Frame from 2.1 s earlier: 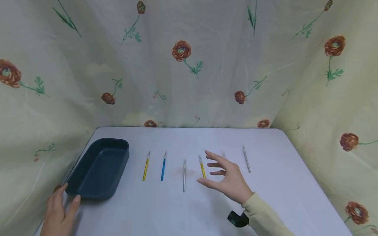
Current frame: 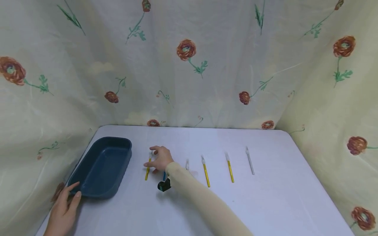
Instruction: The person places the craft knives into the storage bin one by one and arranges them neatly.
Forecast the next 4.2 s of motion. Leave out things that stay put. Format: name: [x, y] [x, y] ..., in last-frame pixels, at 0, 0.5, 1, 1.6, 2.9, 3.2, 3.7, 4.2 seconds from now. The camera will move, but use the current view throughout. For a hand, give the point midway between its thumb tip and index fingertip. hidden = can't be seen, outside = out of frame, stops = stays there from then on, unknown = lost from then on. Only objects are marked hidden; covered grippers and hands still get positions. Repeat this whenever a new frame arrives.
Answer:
gold craft knife: [148, 167] [148, 167] [149, 167] [152, 166] [126, 158] [115, 156] [106, 153] [104, 154]
right hand: [155, 154] [154, 154] [155, 156] [157, 153] [131, 146] [123, 144] [116, 141] [114, 143]

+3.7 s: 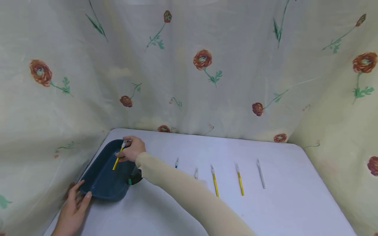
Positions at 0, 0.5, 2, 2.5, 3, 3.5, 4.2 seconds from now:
gold craft knife: [119, 155] [116, 157] [114, 165] stops
right hand: [128, 144] [126, 146] [124, 155] [124, 158] [124, 149] [119, 144] [131, 145]

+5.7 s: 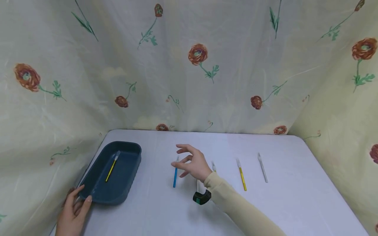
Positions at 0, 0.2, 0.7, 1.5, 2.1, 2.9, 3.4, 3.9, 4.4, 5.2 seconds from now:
right hand: [179, 152] [181, 155] [182, 159] [180, 161] [178, 163] [179, 163] [180, 163] [179, 164] [180, 163] [176, 159]

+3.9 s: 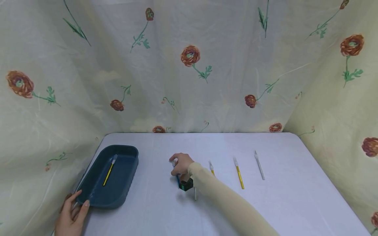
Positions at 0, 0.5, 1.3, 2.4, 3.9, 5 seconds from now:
blue craft knife: [177, 174] [177, 173] [172, 171] [143, 163] [118, 161] [115, 170]
right hand: [176, 165] [177, 164] [172, 160] [146, 150] [125, 150] [122, 157]

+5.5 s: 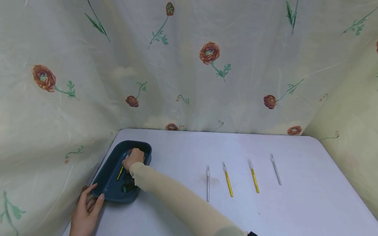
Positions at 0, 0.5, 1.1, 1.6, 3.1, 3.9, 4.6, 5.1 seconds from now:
right hand: [136, 154] [134, 159] [135, 154] [127, 150] [150, 137] [186, 148] [208, 163] [212, 168]

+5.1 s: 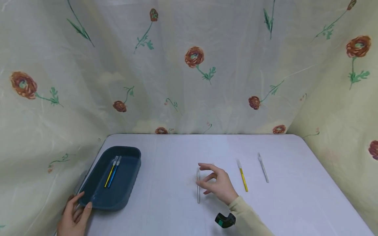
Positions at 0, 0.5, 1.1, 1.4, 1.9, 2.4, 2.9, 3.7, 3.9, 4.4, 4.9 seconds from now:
silver craft knife: [198, 186] [198, 186] [198, 186] [198, 186] [198, 186] [199, 186] [200, 186] [199, 186] [197, 186] [188, 183] [179, 180]
right hand: [201, 169] [202, 173] [199, 173] [199, 173] [198, 174] [199, 175] [200, 174] [200, 173] [199, 172] [189, 169] [181, 165]

